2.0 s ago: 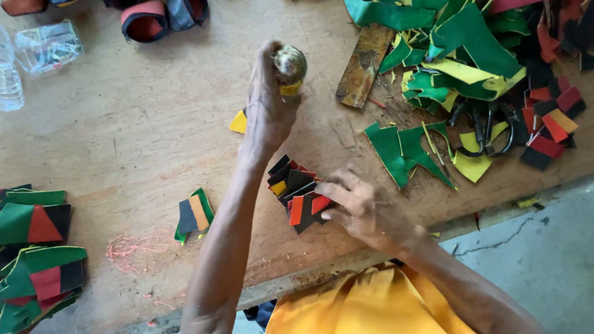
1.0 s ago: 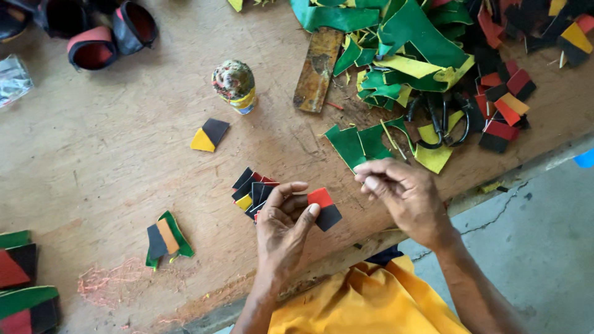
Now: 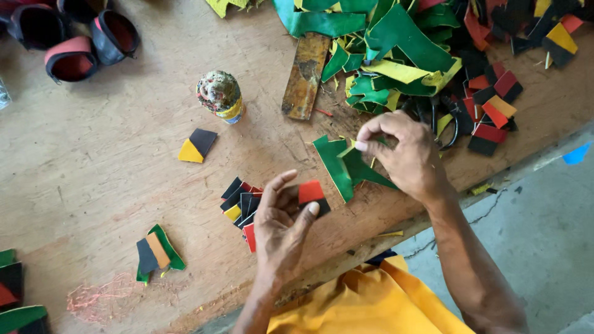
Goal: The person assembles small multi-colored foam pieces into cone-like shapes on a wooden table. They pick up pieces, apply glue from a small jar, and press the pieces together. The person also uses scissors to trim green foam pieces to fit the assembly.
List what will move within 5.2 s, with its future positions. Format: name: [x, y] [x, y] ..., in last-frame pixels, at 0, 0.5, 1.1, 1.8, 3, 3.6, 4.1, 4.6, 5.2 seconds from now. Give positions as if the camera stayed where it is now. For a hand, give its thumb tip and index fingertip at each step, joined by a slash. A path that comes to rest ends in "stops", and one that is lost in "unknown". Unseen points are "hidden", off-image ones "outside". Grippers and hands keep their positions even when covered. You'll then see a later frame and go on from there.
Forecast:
crusty glue bottle with yellow label: [220, 96] [220, 96] [220, 96] [220, 96] [227, 98] [262, 122] [224, 121] [229, 119] [186, 131]
rusty flat metal plate: [305, 76] [305, 76] [305, 76] [305, 76] [285, 78] [284, 83] [246, 97] [242, 95] [189, 108]
red and black foam piece: [314, 199] [311, 202] [304, 192] [300, 167] [255, 156] [236, 145] [223, 149] [222, 153] [175, 182]
pointed green foam scrap with curved cutout: [364, 167] [352, 158] [376, 130] [344, 142] [344, 136] stops
left hand: [317, 209]/[296, 177] [311, 206]/[302, 183] [301, 196]/[294, 174] [304, 176]/[293, 148] [259, 159]/[237, 139] [238, 149]/[220, 126] [226, 152]/[202, 132] [226, 157]/[202, 136] [182, 185]/[149, 169]
right hand: [359, 145]/[364, 137] [350, 184]/[362, 162] [375, 138]/[379, 125] [340, 130]/[348, 121] [229, 108]/[225, 66] [257, 136]/[260, 82] [220, 132]/[231, 87] [219, 126]/[227, 78] [152, 153]/[146, 100]

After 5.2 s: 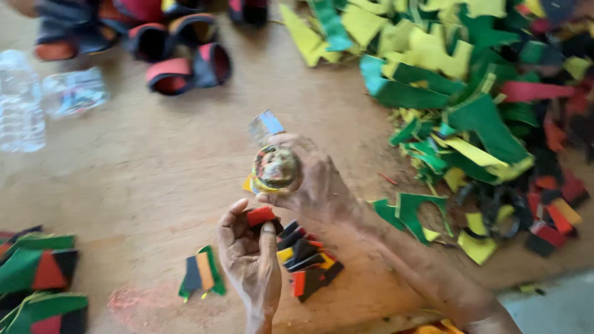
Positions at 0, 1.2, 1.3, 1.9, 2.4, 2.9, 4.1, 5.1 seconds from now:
crusty glue bottle with yellow label: [275, 170] [141, 221] [145, 210] [121, 210] stops
rusty flat metal plate: [274, 144] [162, 193] [162, 190] [147, 193] stops
red and black foam piece: [264, 220] [147, 262] [152, 258] [255, 220] [374, 209] [424, 227] [378, 216] [376, 217]
large L-shaped green foam scrap: [484, 127] [484, 127] [484, 127] [484, 127] [484, 127] [484, 127] [420, 144] [448, 117]
long yellow foam strip: [474, 155] [474, 155] [474, 155] [474, 155] [474, 155] [466, 160] [404, 169] [394, 144]
left hand: [269, 225]/[244, 203] [157, 262]/[117, 242] [162, 261]/[117, 242] [265, 229]/[243, 204] [378, 216]/[368, 193] [428, 231]/[427, 211] [381, 221]/[376, 201] [379, 221]/[372, 202]
right hand: [261, 195]/[272, 149] [145, 242]/[110, 196] [147, 237]/[114, 186] [269, 211]/[244, 181] [401, 167]/[412, 130] [461, 203]/[479, 173] [433, 214]/[426, 199] [419, 162]/[438, 141]

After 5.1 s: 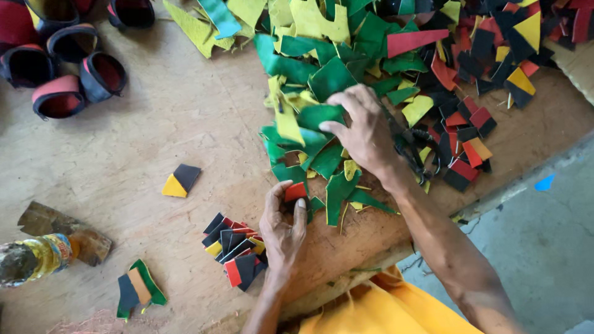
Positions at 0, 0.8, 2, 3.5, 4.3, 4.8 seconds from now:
red and black foam piece: [296, 197] [296, 197] [295, 197] [301, 202] [309, 205] [296, 203]
green foam piece with squared end: hidden [311, 172] [311, 172] [330, 190] [320, 178] [323, 178]
pointed green foam scrap with curved cutout: [340, 193] [335, 214] [328, 236] stops
large L-shaped green foam scrap: [332, 80] [338, 94] stops
long yellow foam strip: [287, 121] [270, 127] stops
left hand: [300, 200]/[289, 183] [284, 199]/[270, 178] [279, 197]/[274, 180] [284, 204]/[277, 180] [308, 213]/[281, 179] [300, 205]/[286, 183]
right hand: [322, 131]/[329, 106] [339, 181]/[338, 141] [339, 156]/[338, 137] [350, 191]/[342, 183] [329, 188]/[328, 166] [327, 185]/[332, 149]

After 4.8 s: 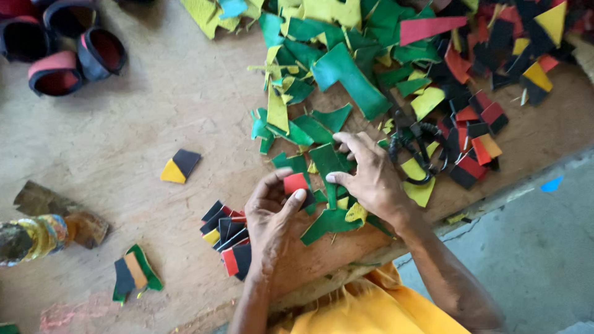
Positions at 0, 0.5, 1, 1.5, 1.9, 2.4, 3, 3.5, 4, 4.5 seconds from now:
red and black foam piece: [298, 189] [299, 186] [291, 186] [279, 191] [283, 192] [282, 195] [283, 195] [292, 198] [314, 213] [326, 202]
green foam piece with squared end: [327, 165] [331, 172] [317, 183] [305, 188] [307, 188] [305, 192] [306, 178] [311, 179] [334, 194] [347, 188]
left hand: [302, 192]/[289, 168] [296, 182]/[293, 165] [286, 184]/[283, 161] [289, 185]/[277, 164] [291, 188]/[285, 172] [290, 187]/[286, 176] [291, 185]/[286, 176] [298, 193]/[295, 180] [326, 205]/[325, 199] [340, 193]/[336, 187]
right hand: [331, 173]/[338, 136] [332, 168]/[330, 149] [327, 175]/[323, 161] [331, 166]/[319, 155] [314, 185]/[308, 167] [311, 190]/[304, 173] [305, 201]/[300, 173] [311, 202]/[307, 175] [332, 214]/[336, 188] [410, 165]/[423, 142]

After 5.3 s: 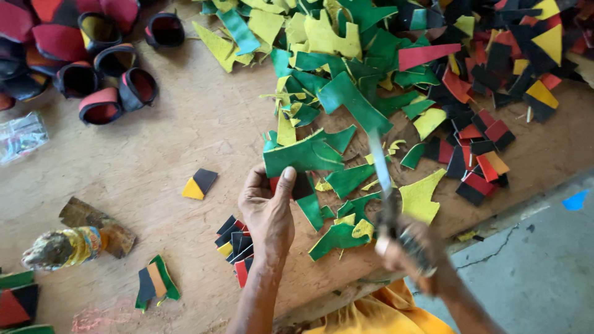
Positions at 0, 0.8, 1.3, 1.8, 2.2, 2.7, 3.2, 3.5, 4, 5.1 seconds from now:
red and black foam piece: [291, 186] [295, 194] [296, 193] [294, 195] [296, 194] [296, 193] [290, 227] [244, 254] [204, 273] [154, 310]
black-handled scissors: [390, 206] [332, 208] [333, 208] [331, 208] [331, 208] [347, 182] [368, 173] stops
green foam piece with squared end: [295, 158] [294, 164] [294, 164] [292, 166] [293, 167] [292, 166] [288, 201] [262, 227] [214, 274] [180, 269]
left hand: [289, 170]/[283, 167] [293, 178]/[288, 176] [294, 178]/[287, 173] [293, 180]/[286, 176] [295, 180]/[289, 175] [294, 176]/[290, 172] [295, 215]/[291, 198] [254, 255]/[227, 225] [205, 276]/[198, 258] [150, 307]/[140, 296]
right hand: [380, 238]/[382, 233] [317, 238]/[323, 221] [317, 240]/[317, 210] [317, 237]/[320, 218] [320, 232]/[326, 229] [338, 206]/[357, 203] [302, 204]/[299, 185] [272, 219]/[260, 205] [214, 265]/[202, 253] [171, 267]/[152, 271]

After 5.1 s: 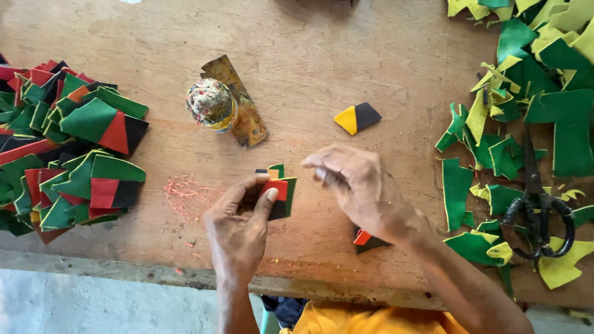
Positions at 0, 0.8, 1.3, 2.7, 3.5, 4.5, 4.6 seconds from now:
red and black foam piece: [274, 198] [257, 196] [244, 196] [237, 206] [236, 198] [264, 185] [264, 185]
green foam piece with squared end: [332, 178] [285, 187] [292, 185] [277, 188] [254, 199] [278, 187] [278, 187]
black and orange foam piece with green backing: [272, 176] [272, 176] [266, 189] [235, 195] [237, 190] stops
left hand: [273, 193]/[266, 177] [265, 195]/[248, 179] [252, 191]/[246, 173] [233, 201]/[225, 187] [251, 209]/[222, 189] [398, 246]/[408, 216] [400, 232]/[409, 204]
right hand: [323, 170]/[307, 163] [286, 189]/[285, 165] [293, 176]/[291, 166] [280, 177]/[279, 170] [261, 193]/[265, 182] [452, 197]/[453, 185] [439, 219]/[444, 197]

